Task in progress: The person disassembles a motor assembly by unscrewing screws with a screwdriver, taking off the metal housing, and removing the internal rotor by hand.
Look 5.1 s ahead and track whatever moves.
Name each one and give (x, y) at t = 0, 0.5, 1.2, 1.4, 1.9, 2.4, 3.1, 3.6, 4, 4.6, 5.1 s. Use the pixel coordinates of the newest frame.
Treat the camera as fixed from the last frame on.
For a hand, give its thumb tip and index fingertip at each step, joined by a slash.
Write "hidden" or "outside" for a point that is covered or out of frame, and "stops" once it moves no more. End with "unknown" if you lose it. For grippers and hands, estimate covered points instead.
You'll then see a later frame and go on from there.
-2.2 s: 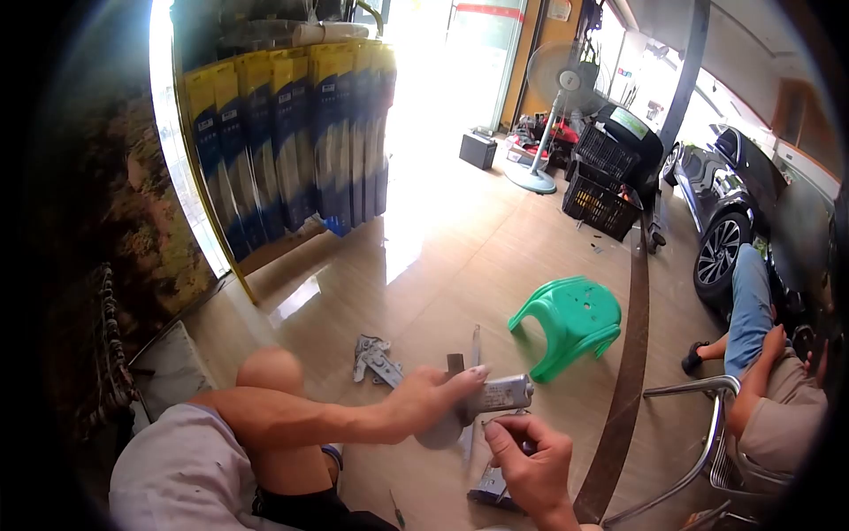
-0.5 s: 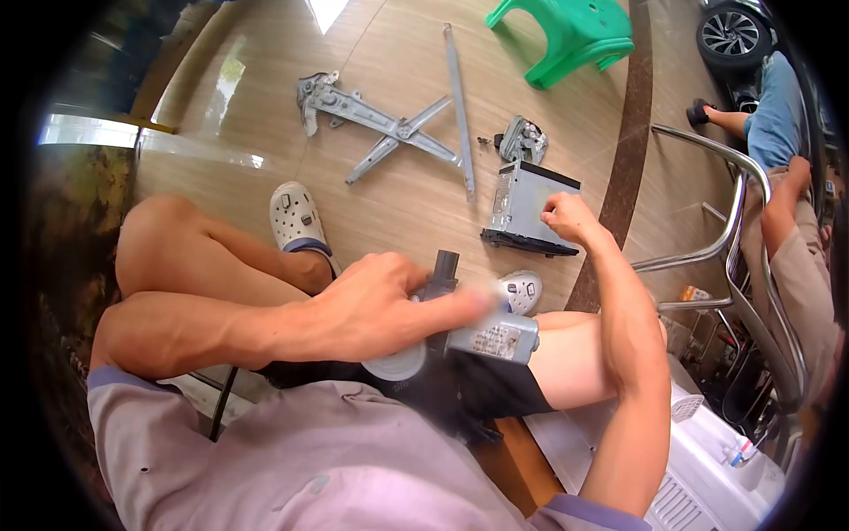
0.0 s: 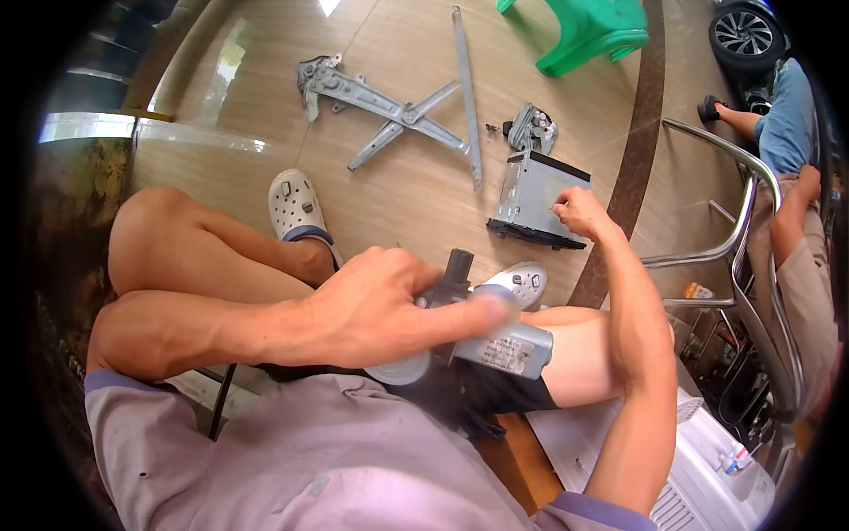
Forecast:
black motor gearbox with rotor: (431, 325) (449, 308) (469, 279) (469, 265) (480, 256) (500, 281) (494, 289) (484, 256) (492, 244) (475, 214) (463, 206)
silver metal motor housing: (508, 349) (529, 335) (548, 281) (550, 261) (554, 277) (556, 310) (548, 319) (555, 279) (566, 267) (574, 230) (567, 224)
red-handled screwdriver: hidden (635, 212) (660, 254) (654, 248) (726, 253) (612, 289) (590, 279) (664, 248) (683, 214) (676, 208) (674, 209)
small metal screw: hidden hidden (506, 250) (504, 233) hidden hidden hidden hidden hidden (523, 216) (513, 205)
left hand: (496, 320)/(390, 326) (506, 337)/(463, 327) (532, 310)/(507, 277) (542, 283)/(506, 271) (522, 310)/(487, 261) (519, 337)/(498, 277) (507, 335)/(468, 291) (508, 310)/(491, 269) (515, 298)/(498, 251) (538, 278)/(517, 212) (535, 271)/(509, 210)
right hand: (558, 209)/(558, 210) (651, 157)/(643, 129) (770, 258)/(749, 208) (764, 249)/(739, 204) (804, 268)/(799, 229) (559, 284)/(555, 269) (542, 287)/(543, 280) (706, 209)/(703, 144) (776, 220)/(763, 173) (779, 222)/(756, 180) (774, 216)/(753, 179)

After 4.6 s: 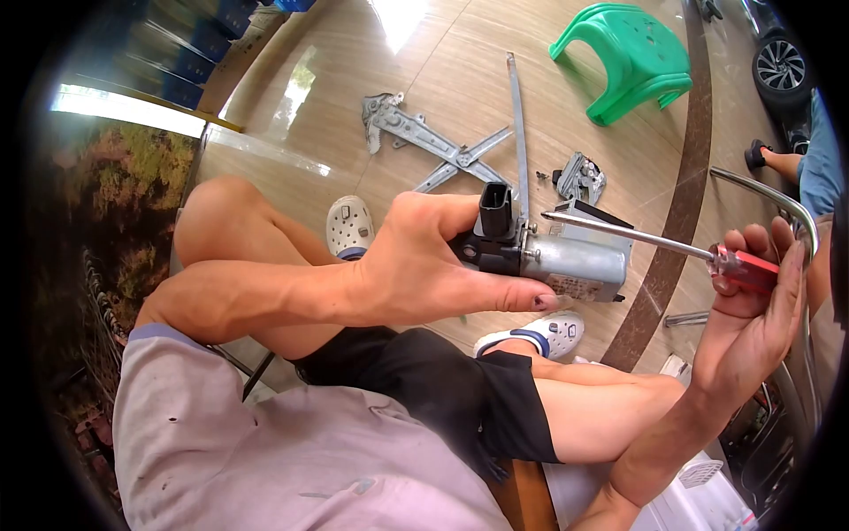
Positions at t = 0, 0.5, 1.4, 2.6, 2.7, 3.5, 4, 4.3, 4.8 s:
silver metal motor housing: (578, 268) (571, 261) (571, 258) (570, 257) (569, 257) (566, 261) (566, 267) (565, 268) (570, 284)
red-handled screwdriver: (692, 252) (690, 253) (685, 255) (682, 250) (685, 250) (676, 248) (672, 257) (671, 257) (674, 266)
small metal screw: (531, 227) (522, 216) (521, 213) (520, 212) (520, 212) (518, 217) (520, 226) (520, 226) (530, 243)
small metal screw: (532, 252) (521, 241) (521, 242) (520, 241) (520, 241) (517, 244) (518, 253) (515, 252) (527, 271)
left hand: (539, 309)/(529, 249) (535, 301)/(520, 246) (531, 293)/(515, 240) (531, 293)/(516, 240) (528, 292)/(514, 240) (526, 298)/(513, 236) (526, 306)/(517, 243) (522, 305)/(512, 245) (521, 324)/(508, 262)
right hand: (798, 259)/(775, 216) (793, 253)/(771, 215) (796, 260)/(771, 226) (793, 261)/(768, 223) (795, 259)/(771, 223) (771, 231)/(740, 199) (760, 241)/(750, 204) (751, 244)/(738, 205) (763, 264)/(751, 217)

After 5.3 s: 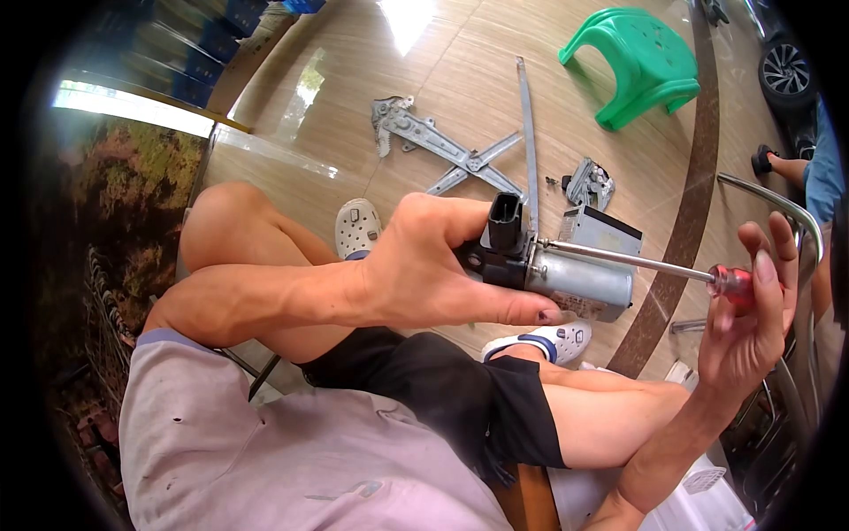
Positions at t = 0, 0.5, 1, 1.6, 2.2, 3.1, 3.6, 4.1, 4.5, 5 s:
black motor gearbox with rotor: (500, 256) (500, 258) (505, 263) (505, 260) (508, 266) (531, 310) (528, 308) (518, 295) (483, 346) (485, 336)
silver metal motor housing: (584, 284) (583, 285) (585, 290) (587, 287) (590, 295) (587, 347) (575, 343) (581, 327) (540, 382) (540, 369)
red-handled screwdriver: (687, 272) (685, 261) (688, 266) (695, 263) (702, 270) (646, 316) (627, 319) (662, 255) hidden hidden
small metal screw: (544, 242) (544, 243) (547, 250) (545, 244) (551, 252) (575, 303) (566, 287) (612, 241) (593, 254) (587, 251)
left hand: (543, 319)/(534, 259) (538, 319)/(527, 263) (531, 331)/(520, 266) (527, 326)/(520, 259) (524, 330)/(516, 261) (535, 355)/(526, 298) (531, 353)/(520, 293) (525, 338)/(513, 285) (506, 401)/(486, 352) (498, 383)/(484, 342)
right hand: (786, 248)/(768, 207) (773, 250)/(763, 209) (775, 265)/(765, 216) (786, 259)/(773, 217) (783, 279)/(779, 217) (582, 312)/(585, 296) (571, 315)/(575, 305) (622, 244)/(623, 242) (599, 256)/(599, 254) (602, 248)/(605, 245)

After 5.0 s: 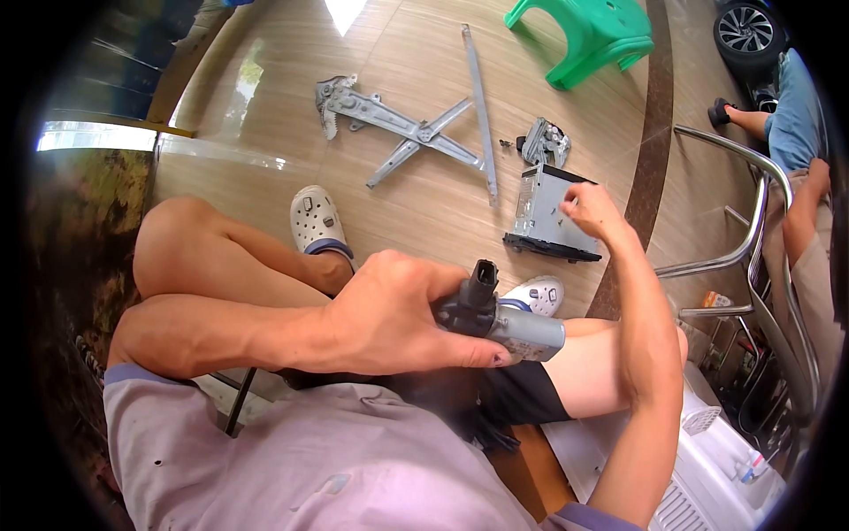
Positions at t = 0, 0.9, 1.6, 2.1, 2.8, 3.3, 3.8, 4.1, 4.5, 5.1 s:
black motor gearbox with rotor: (467, 308) (490, 262) (495, 266) (491, 265) (467, 307) (469, 306) (466, 273) (472, 288) (484, 298) (495, 286)
silver metal motor housing: (529, 335) (549, 280) (558, 289) (553, 285) (526, 326) (527, 329) (521, 282) (515, 301) (521, 318) (534, 311)
red-handled screwdriver: hidden hidden (597, 280) (632, 237) hidden hidden hidden (641, 300) (654, 289) (673, 305)
small metal screw: hidden (529, 265) (533, 272) (577, 221) (555, 225) (558, 224) stops
left hand: (489, 355)/(466, 315) (518, 312)/(489, 277) (517, 318)/(494, 280) (520, 317)/(497, 278) (489, 353)/(462, 314) (489, 355)/(462, 315) (495, 317)/(474, 279) (501, 340)/(480, 294) (502, 355)/(483, 307) (508, 342)/(493, 291)
right hand: (566, 205)/(569, 202) (541, 275)/(542, 253) (546, 283)/(549, 266) (587, 227)/(587, 218) (559, 225)/(559, 223) (574, 198)/(575, 195) (517, 314)/(528, 255) (528, 308)/(538, 290) (539, 329)/(548, 290) (548, 329)/(564, 278)

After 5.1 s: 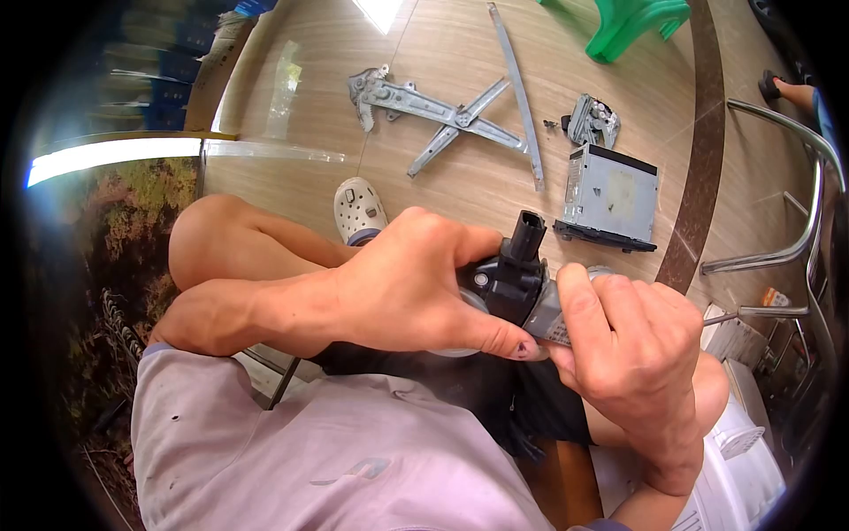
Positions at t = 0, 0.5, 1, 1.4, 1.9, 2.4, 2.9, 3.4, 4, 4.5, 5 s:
black motor gearbox with rotor: (504, 285) (491, 310) (489, 307) (488, 323) (485, 314) (481, 309) (477, 312) (478, 309) (471, 290) (464, 300) (459, 316)
silver metal motor housing: (550, 316) (535, 344) (538, 341) (537, 357) (536, 351) (533, 345) (530, 343) (533, 344) (545, 325) (545, 336) (560, 356)
red-handled screwdriver: (719, 319) (719, 300) (719, 328) (718, 310) (716, 333) (713, 322) hidden hidden hidden hidden hidden
left hand: (513, 352)/(505, 291) (474, 376)/(460, 315) (483, 371)/(458, 313) (476, 384)/(455, 330) (478, 375)/(445, 324) (473, 371)/(442, 319) (468, 375)/(440, 321) (472, 375)/(428, 316) (470, 347)/(464, 301) (457, 362)/(458, 310) (459, 394)/(445, 329)
right hand: (570, 337)/(586, 278) (527, 365)/(565, 297) (538, 362)/(577, 293) (527, 378)/(570, 309) (524, 365)/(572, 303) (522, 359)/(563, 292) (518, 359)/(552, 294) (521, 358)/(564, 293) (540, 335)/(556, 276) (541, 348)/(557, 294) (551, 367)/(567, 307)

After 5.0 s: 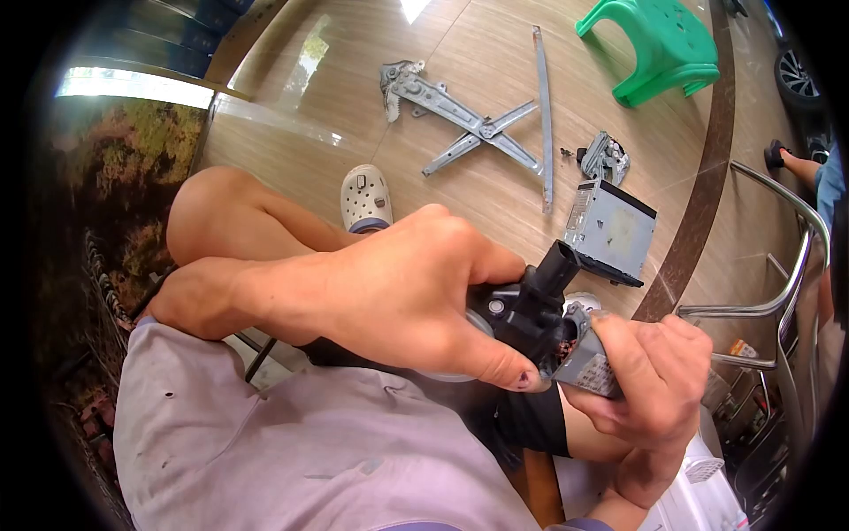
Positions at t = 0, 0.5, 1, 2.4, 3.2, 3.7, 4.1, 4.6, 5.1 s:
black motor gearbox with rotor: (521, 315) (521, 313) (486, 288) (442, 235) (463, 244) (440, 233) (446, 243) (412, 237) (374, 285)
silver metal motor housing: (589, 360) (592, 358) (607, 351) (640, 278) (645, 284) (673, 301) (660, 303) (529, 275) (511, 239)
red-handled screwdriver: hidden hidden hidden (674, 321) (644, 330) (626, 334) hidden hidden hidden
left hand: (522, 385)/(498, 326) (506, 378)/(496, 321) (479, 361)/(478, 306) (474, 302)/(469, 252) (499, 318)/(494, 265) (492, 293)/(476, 248) (493, 302)/(475, 254) (458, 272)/(461, 239) (394, 339)/(421, 295)
right hand: (574, 370)/(606, 318) (578, 369)/(605, 318) (620, 351)/(656, 313) (628, 305)/(651, 249) (620, 308)/(641, 247) (619, 320)/(665, 263) (615, 310)/(652, 262) (534, 292)/(543, 279) (520, 256)/(523, 249)

